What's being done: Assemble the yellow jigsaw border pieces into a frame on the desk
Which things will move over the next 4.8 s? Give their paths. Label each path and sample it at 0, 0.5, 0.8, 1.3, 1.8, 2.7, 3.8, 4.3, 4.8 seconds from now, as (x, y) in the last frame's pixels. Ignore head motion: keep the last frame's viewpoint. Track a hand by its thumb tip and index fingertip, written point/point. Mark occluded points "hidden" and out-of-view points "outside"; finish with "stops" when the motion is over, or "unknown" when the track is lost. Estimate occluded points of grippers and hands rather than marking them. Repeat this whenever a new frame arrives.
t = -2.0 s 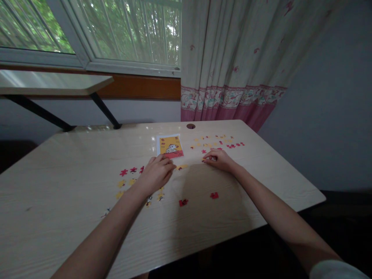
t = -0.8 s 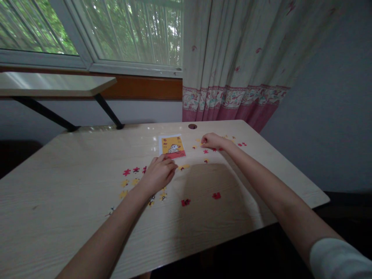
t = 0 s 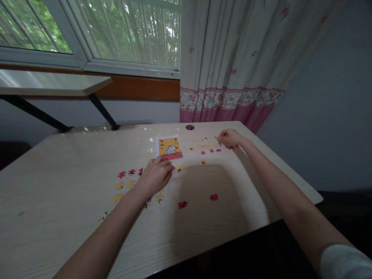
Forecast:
plain yellow edge puzzle piece: hidden (215, 144) (215, 144) (215, 144) (202, 147) (188, 166) stops
right hand: (220, 139)/(220, 140) (216, 147)/(215, 146) (217, 148)/(216, 147) (217, 148)/(215, 147) (205, 150)/(204, 146) (191, 166)/(188, 165) (196, 162)/(193, 161) (205, 163)/(202, 160) (204, 164)/(201, 162)

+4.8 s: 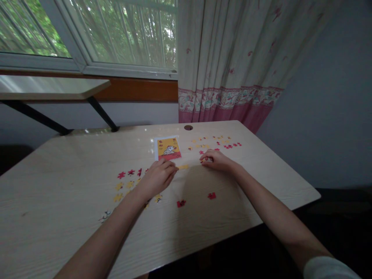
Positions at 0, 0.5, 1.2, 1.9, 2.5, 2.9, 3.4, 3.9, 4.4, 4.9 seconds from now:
yellow edge puzzle piece: hidden hidden (223, 138) (223, 141) (194, 163) (194, 165) (201, 154) (210, 143) hidden hidden
right hand: (203, 164)/(200, 161) (204, 165)/(202, 161) (225, 143)/(223, 140) (223, 142)/(223, 141) (195, 164)/(193, 163) (197, 166)/(195, 167) (203, 156)/(200, 154) (211, 143)/(211, 142) (199, 147)/(197, 144) (200, 148)/(198, 145)

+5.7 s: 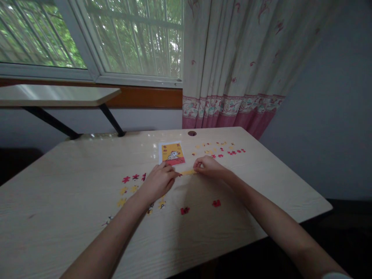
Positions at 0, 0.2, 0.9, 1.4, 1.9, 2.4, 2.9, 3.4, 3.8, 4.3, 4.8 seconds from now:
yellow edge puzzle piece: (195, 170) (195, 172) (194, 172) (194, 171) (194, 172) (195, 171) (201, 149) stops
left hand: (175, 177)/(180, 177) (175, 177)/(180, 177) (175, 177)/(180, 176) (174, 171)/(171, 167) (171, 172)/(170, 168) (179, 181)/(181, 178) (179, 182)/(180, 180) (179, 182)/(181, 179) (179, 182)/(180, 180) (177, 175)/(177, 168) (177, 173)/(176, 170)
right hand: (195, 170)/(195, 171) (196, 169)/(195, 170) (197, 173)/(195, 176) (197, 173)/(193, 172) (196, 174)/(195, 172) (197, 173)/(196, 170) (201, 149)/(201, 149) (215, 151)/(215, 152) (214, 154)/(214, 155) (212, 154)/(214, 154) (213, 151)/(214, 153)

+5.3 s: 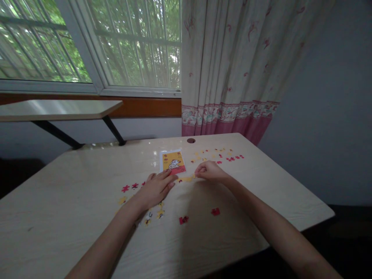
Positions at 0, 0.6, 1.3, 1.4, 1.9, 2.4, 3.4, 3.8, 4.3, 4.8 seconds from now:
left hand: (173, 183)/(177, 178) (173, 185)/(178, 181) (172, 185)/(177, 181) (172, 185)/(177, 182) (174, 186)/(177, 182) (173, 186)/(179, 183) (174, 187)/(181, 184) (174, 187)/(181, 185) (173, 185)/(179, 184) (172, 186)/(178, 184)
right hand: (197, 175)/(196, 176) (197, 177)/(197, 178) (201, 175)/(201, 175) (198, 178)/(198, 177) (204, 173)/(202, 172) (208, 176)/(206, 172) (210, 176)/(208, 175) (210, 176)/(208, 175) (212, 174)/(210, 172) (222, 167)/(220, 167)

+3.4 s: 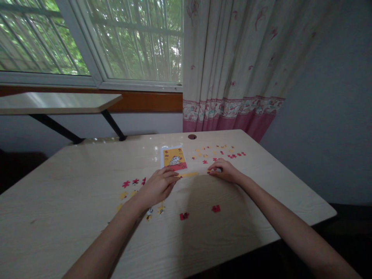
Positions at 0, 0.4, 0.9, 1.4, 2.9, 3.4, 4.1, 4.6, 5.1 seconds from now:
left hand: (174, 183)/(181, 180) (174, 183)/(181, 181) (174, 181)/(179, 180) (173, 182)/(178, 180) (173, 181)/(177, 180) (173, 181)/(177, 180) (173, 181)/(177, 181) (175, 178)/(179, 177) (185, 169)/(189, 170)
right hand: (210, 173)/(209, 172) (210, 173)/(208, 172) (213, 171)/(210, 169) (223, 164)/(221, 164) (222, 151)/(220, 152) (208, 157)/(204, 156) (210, 155)/(207, 155) (209, 157)/(207, 157) (204, 158)/(202, 159)

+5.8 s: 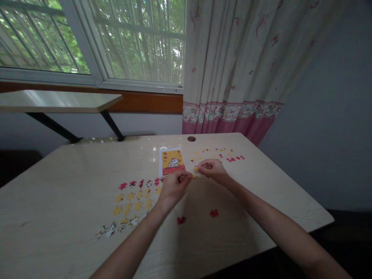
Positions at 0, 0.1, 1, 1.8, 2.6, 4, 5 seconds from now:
yellow corner puzzle piece with red mark: hidden hidden (207, 175) (197, 175) (195, 174) (211, 174) (213, 174)
yellow puzzle piece with small dark mark: (196, 168) (195, 174) (190, 175) (191, 175) (190, 175) (193, 176) hidden
right hand: (197, 167)/(197, 169) (196, 172)/(197, 173) (208, 178)/(207, 171) (198, 175)/(198, 171) (197, 174)/(200, 170) (210, 172)/(209, 173) (209, 156)/(208, 154)

